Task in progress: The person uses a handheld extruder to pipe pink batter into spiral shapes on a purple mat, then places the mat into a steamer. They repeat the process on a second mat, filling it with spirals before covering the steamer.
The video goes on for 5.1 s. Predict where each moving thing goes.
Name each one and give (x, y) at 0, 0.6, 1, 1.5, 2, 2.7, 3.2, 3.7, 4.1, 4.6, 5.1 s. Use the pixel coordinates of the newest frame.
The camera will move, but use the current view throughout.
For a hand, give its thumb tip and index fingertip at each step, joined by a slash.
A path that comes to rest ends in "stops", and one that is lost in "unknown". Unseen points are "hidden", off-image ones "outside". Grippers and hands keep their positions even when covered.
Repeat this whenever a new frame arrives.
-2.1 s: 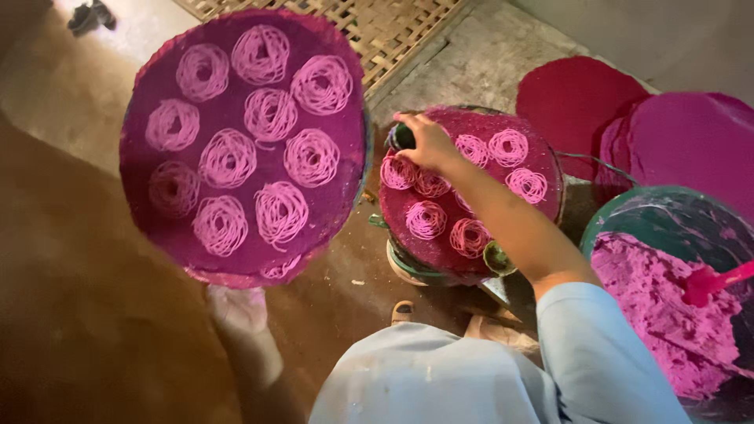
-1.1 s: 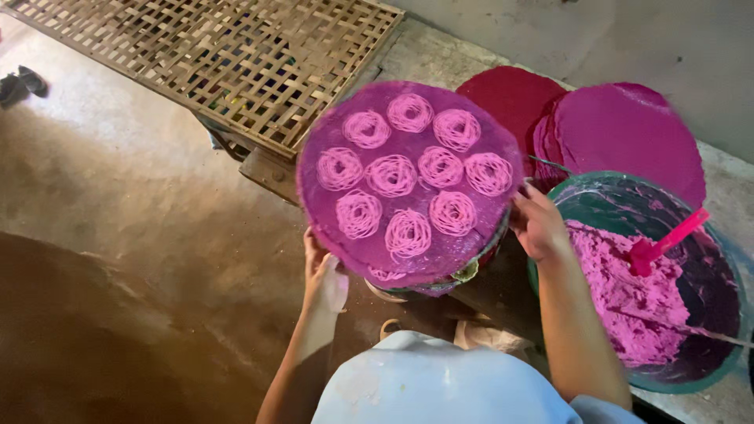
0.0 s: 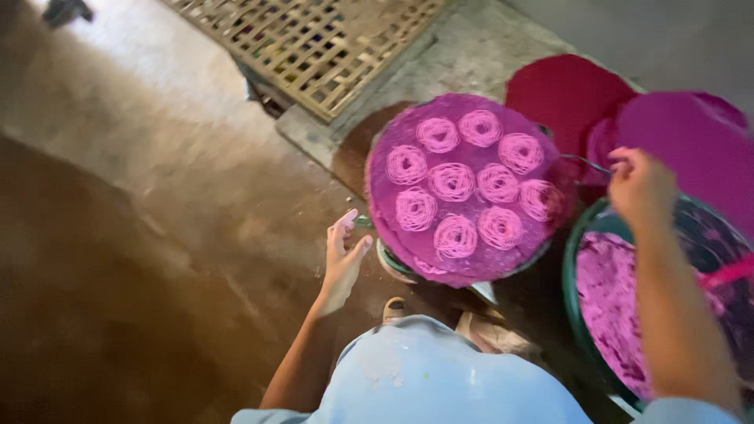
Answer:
purple mat tray with ten pink spirals: (469, 188) (469, 188) (469, 188) (469, 188) (467, 185) (447, 216) (536, 366) outside outside outside outside
tray stack with red mat and green string handles: hidden hidden hidden hidden hidden (481, 327) outside outside outside outside outside
left hand: (367, 242)/(353, 217) (319, 182)/(324, 188) (317, 215)/(274, 196) (340, 200)/(315, 165) (323, 154)/(331, 161) (318, 51)/(335, 24) outside outside unknown
right hand: (616, 166)/(610, 161) (577, 172)/(586, 172) (621, 137)/(628, 137) (634, 132)/(620, 139) (613, 143)/(595, 148) (626, 160)/(604, 151) outside unknown

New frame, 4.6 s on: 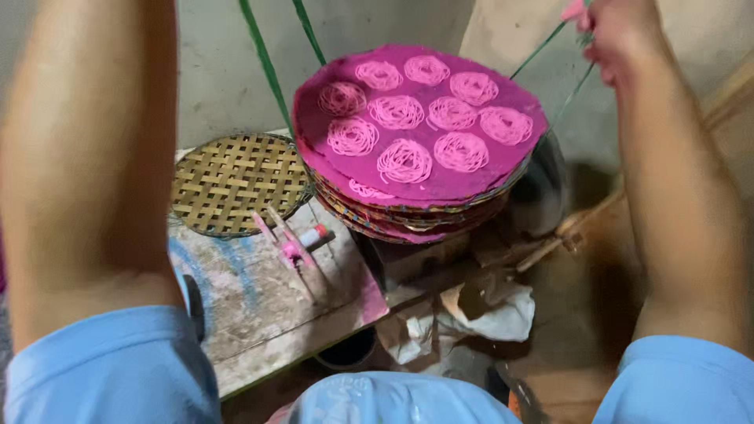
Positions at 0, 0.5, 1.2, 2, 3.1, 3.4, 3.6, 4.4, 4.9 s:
purple mat tray with ten pink spirals: (418, 125) (411, 149) (405, 185) (405, 185) hidden hidden hidden hidden hidden
tray stack with red mat and green string handles: (412, 221) (432, 215) (440, 235) (440, 235) hidden hidden hidden hidden hidden
large metal steamer lid: (544, 188) (544, 188) (544, 188) (522, 141) (414, 158) (410, 162) (402, 161) (272, 176) (272, 176)
left hand: outside outside (176, 152)/(146, 146) (166, 285)/(152, 273) (348, 212)/(294, 215) (347, 208)/(298, 211) (345, 215)/(303, 214) (49, 412)/(34, 375) outside
right hand: (598, 21)/(591, 21) (528, 82)/(521, 84) (588, 136)/(581, 141) (555, 119)/(556, 137) (399, 106)/(424, 102) (399, 105)/(422, 104) (403, 106)/(416, 82) (112, 379)/(114, 351) (221, 296)/(208, 288)

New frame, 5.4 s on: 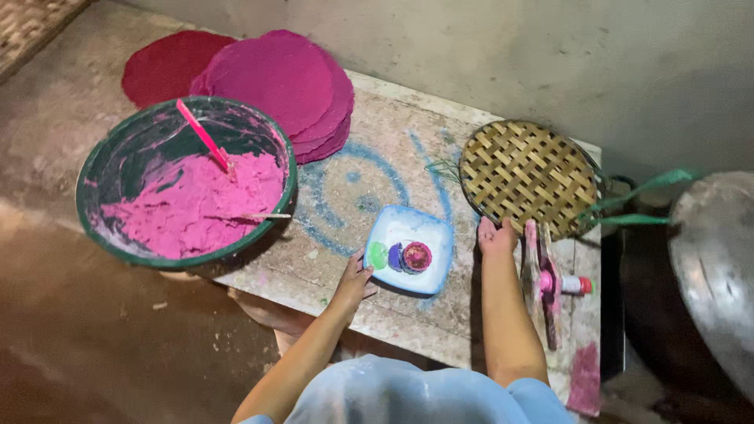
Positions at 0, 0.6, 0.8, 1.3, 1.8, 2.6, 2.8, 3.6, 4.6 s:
square blue dish with nozzles: (408, 250) (387, 229) (381, 252) hidden hidden hidden hidden hidden hidden
round light woven bamboo tray: (529, 179) (466, 153) (418, 174) (411, 231) (370, 241) stops
round purple mesh mat: (271, 80) (271, 80) (271, 80) (271, 80) (269, 80) (404, 172) (388, 202) (326, 182) (326, 182)
green basin of pink batter: (186, 183) (186, 183) (186, 183) (198, 185) (199, 190) (191, 177) (188, 173) (217, 173) (221, 177)
pink plastic spatula: (204, 137) (204, 137) (204, 137) (204, 137) (204, 137) (204, 137) (204, 137) (228, 101) (180, 108)
left hand: (371, 268)/(366, 250) (352, 243)/(343, 220) (313, 243)/(310, 231) (241, 265)/(246, 260) (281, 277)/(282, 270) (292, 270)/(296, 255) (276, 286)/(284, 271) (102, 201)/(84, 188) (101, 198)/(88, 185)
right hand: (511, 203)/(496, 200) (463, 202)/(457, 198) (445, 240)/(442, 234) (450, 296)/(445, 295) (331, 135)/(331, 126) (442, 213)/(446, 203) (420, 250)/(442, 227) (223, 117)/(225, 116) (168, 136)/(160, 137)

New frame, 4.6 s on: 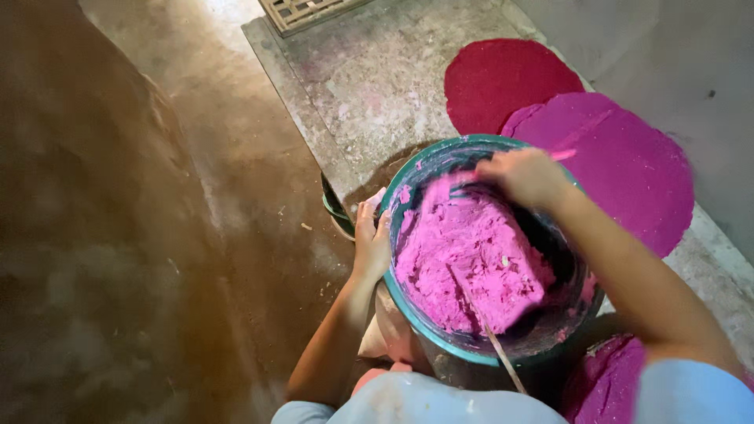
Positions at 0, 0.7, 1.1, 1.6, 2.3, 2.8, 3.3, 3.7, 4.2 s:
pink plastic spatula: (512, 168) (530, 269) (540, 191) (525, 254) (535, 272) (579, 239) (604, 295) (604, 281) (649, 278)
right hand: (481, 188)/(469, 182) (512, 295)/(483, 264) (518, 193)/(520, 192) (506, 267)/(489, 252) (539, 277)/(502, 260) (607, 255)/(575, 240) (596, 329)/(561, 293) (650, 302)/(632, 291) (626, 287)/(628, 279)

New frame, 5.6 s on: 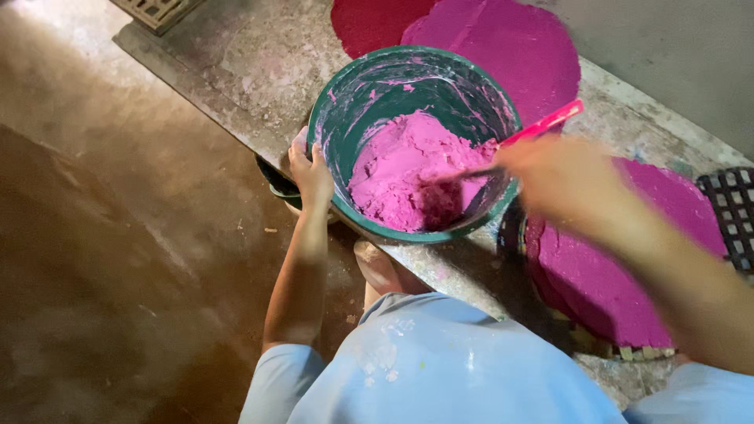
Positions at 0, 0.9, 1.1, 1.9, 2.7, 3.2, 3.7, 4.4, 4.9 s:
flat metal knife: (471, 174) (465, 201) stops
wooden hand press extruder: hidden outside outside (651, 298) (635, 283) (635, 261) (690, 278) (679, 315) (695, 311)
left hand: (316, 142)/(305, 125) (392, 285)/(382, 272) (528, 296)/(531, 272) (586, 201)/(604, 223) (562, 194)/(572, 214) (565, 221)/(578, 236) (602, 300)/(631, 253) (614, 216)/(625, 239) (620, 218)/(630, 238)
right hand: (524, 179)/(509, 170) outside outside (700, 330)/(682, 369) (678, 310)/(673, 337) (696, 297)/(666, 297) outside/(711, 349) (739, 347)/(715, 366) outside/(736, 363)

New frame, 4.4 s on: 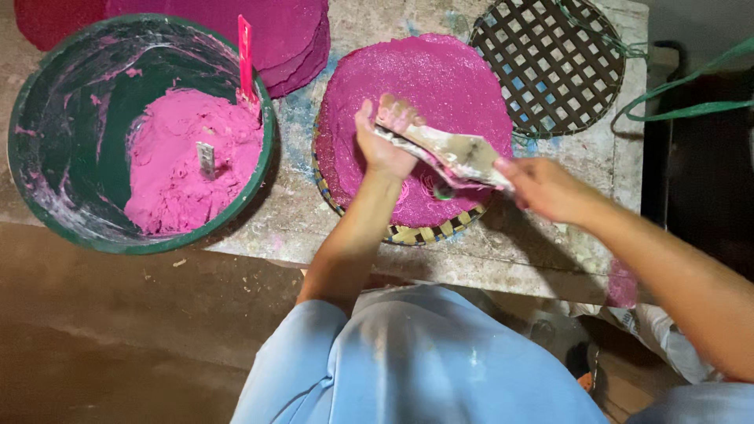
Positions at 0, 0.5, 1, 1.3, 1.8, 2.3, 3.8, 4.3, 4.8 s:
flat metal knife: (206, 159) (206, 159) (206, 159) (206, 159) (206, 159) (206, 159) (206, 159) (217, 153) (194, 119)
wooden hand press extruder: (454, 157) (461, 146) (472, 133) (494, 106) (549, 102) (400, 97) (122, 160) (43, 126) (50, 106)
left hand: (366, 93)/(382, 111) (372, 92)/(387, 108) (422, 128)/(435, 127) (431, 161)/(432, 121) (160, 241)/(144, 218) outside/(46, 243) (135, 201)/(148, 189) (75, 144)/(57, 122) (65, 114)/outside
right hand: (500, 160)/(505, 183) (508, 153)/(512, 173) (520, 148)/(510, 156) (538, 139)/(525, 157) (569, 157)/(527, 171) (422, 150)/(404, 166) (118, 90)/(63, 50) (270, 132)/(266, 127) (235, 143)/(222, 117)

